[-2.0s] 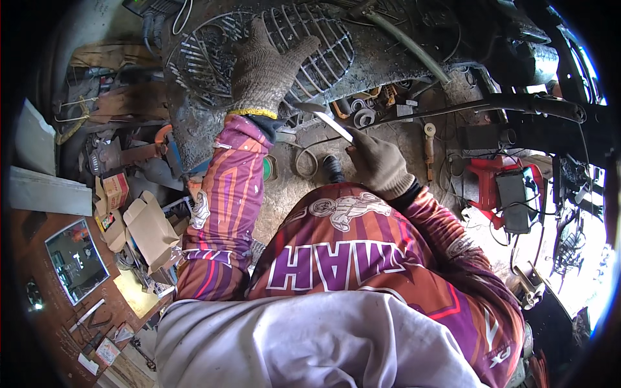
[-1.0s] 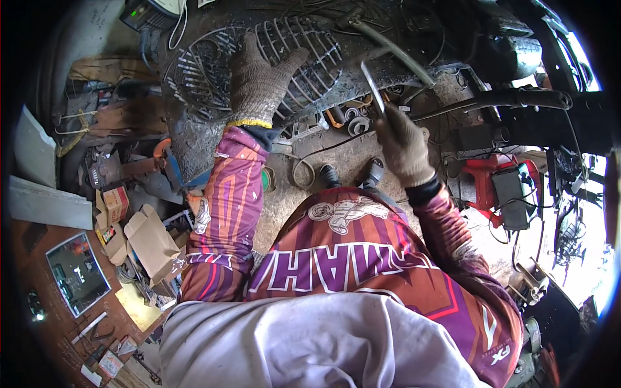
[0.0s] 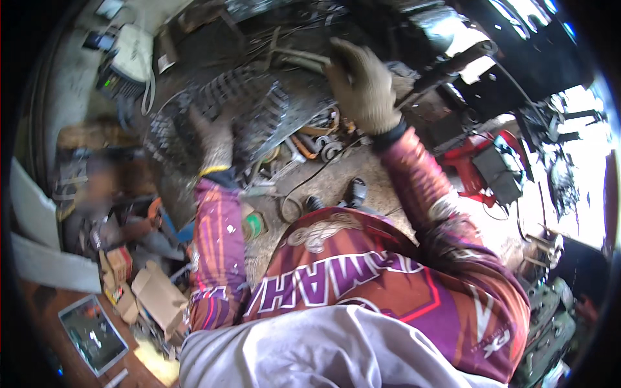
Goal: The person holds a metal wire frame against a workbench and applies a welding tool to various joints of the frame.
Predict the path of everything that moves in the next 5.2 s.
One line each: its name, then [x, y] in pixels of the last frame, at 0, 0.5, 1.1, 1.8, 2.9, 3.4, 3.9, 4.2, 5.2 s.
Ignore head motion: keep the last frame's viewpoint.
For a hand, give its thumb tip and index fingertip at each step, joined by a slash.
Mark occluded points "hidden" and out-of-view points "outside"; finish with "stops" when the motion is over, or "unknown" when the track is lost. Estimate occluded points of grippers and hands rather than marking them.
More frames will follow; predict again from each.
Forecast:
dome-shaped wire frame: [247, 109] [241, 114] [252, 121] [247, 128] [258, 125] [250, 126] [254, 128] stops
welding electrode holder with rod and cable: [456, 62] [455, 65] [467, 64] [465, 64] [501, 191] [461, 245] [418, 233] [387, 208] [375, 185]
left hand: [232, 100]/[196, 103] [210, 105]/[191, 115] [224, 118]/[202, 118] [219, 129]/[202, 128] [232, 124]/[210, 120] [214, 121]/[201, 121] [219, 120]/[208, 120] [223, 120]/[212, 121] [219, 125]/[207, 124]
right hand: [332, 64]/[336, 44] [413, 84]/[429, 84] [415, 70]/[426, 74] [424, 63]/[445, 75] [463, 192]/[476, 186] [428, 244]/[443, 234] [397, 247]/[415, 224] [374, 225]/[388, 204] [364, 208]/[375, 191]

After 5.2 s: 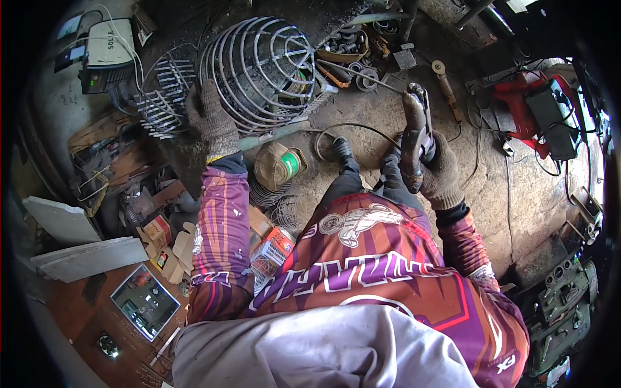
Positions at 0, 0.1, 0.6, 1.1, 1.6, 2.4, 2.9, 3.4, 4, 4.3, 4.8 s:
dome-shaped wire frame: [259, 75] [259, 75] [260, 74] [260, 74] [260, 74] [261, 73] [266, 70] [272, 63] stops
welding electrode holder with rod and cable: [416, 131] [415, 131] [411, 132] [410, 134] [407, 135] [410, 131] [419, 130] [439, 128] [449, 143] [451, 144] [459, 150]
left hand: [208, 82]/[198, 84] [208, 81]/[199, 83] [207, 81]/[200, 82] [209, 81]/[198, 82] [209, 81]/[197, 82] [210, 80]/[200, 81] [219, 80]/[207, 80] [232, 68]/[219, 66] [230, 67]/[220, 64] [227, 69]/[223, 72] [210, 61]/[220, 69]
right hand: [404, 158]/[417, 135] [404, 159]/[416, 135] [401, 158]/[414, 134] [402, 161]/[414, 136] [403, 161]/[415, 135] [407, 159]/[420, 132] [410, 154]/[424, 131] [423, 153]/[437, 129] [425, 163]/[441, 146] [428, 168]/[447, 148] [433, 173]/[453, 152]

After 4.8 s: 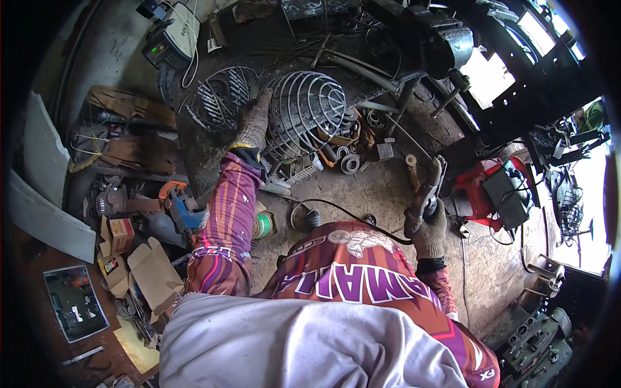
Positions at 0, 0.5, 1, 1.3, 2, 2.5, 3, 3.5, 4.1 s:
dome-shaped wire frame: [303, 113] [289, 104] [288, 96] [286, 96] [288, 95] [288, 90] stops
welding electrode holder with rod and cable: [426, 192] [429, 189] [434, 189] [435, 190] [434, 192] [439, 190] [445, 193] [445, 189] [440, 135]
left hand: [267, 91]/[263, 103] [261, 77]/[249, 90] [267, 67]/[253, 72] [263, 70]/[241, 68] [282, 104]/[242, 81] [283, 100]/[250, 81] [286, 102]/[252, 83] [289, 102]/[256, 85] [287, 108]/[254, 93]
right hand: [407, 209]/[421, 196] [412, 205]/[424, 194] [415, 206]/[428, 193] [418, 205]/[427, 193] [417, 206]/[426, 195] [421, 205]/[430, 195] [421, 206]/[436, 194] [424, 198]/[439, 187] [422, 159]/[434, 142]

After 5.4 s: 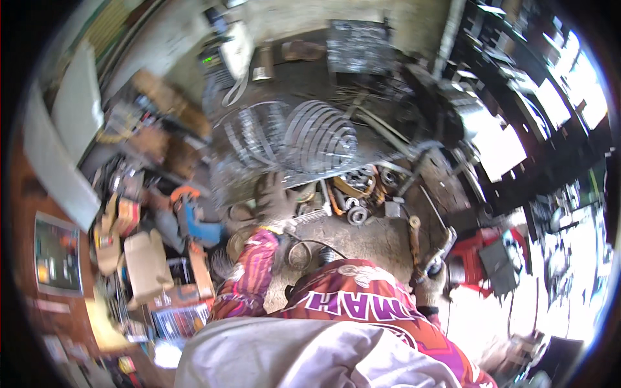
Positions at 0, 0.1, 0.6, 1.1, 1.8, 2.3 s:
welding electrode holder with rod and cable: [436, 256] [435, 261] [444, 279] [438, 284] [435, 272] [426, 268]
flat dark welding shield with chalk marks: [359, 47] [359, 47] [359, 47] [371, 55] [323, 16] [349, 46]
left hand: [295, 193]/[280, 171] [292, 191]/[279, 172] [307, 69]/[307, 74] [347, 58]/[341, 64] [294, 23]/[295, 23] [318, 48]/[317, 51]
right hand: [419, 267]/[432, 260] [419, 269]/[429, 264] [424, 281]/[434, 280] [422, 281]/[430, 285] [418, 272]/[426, 276] [411, 265]/[419, 270]

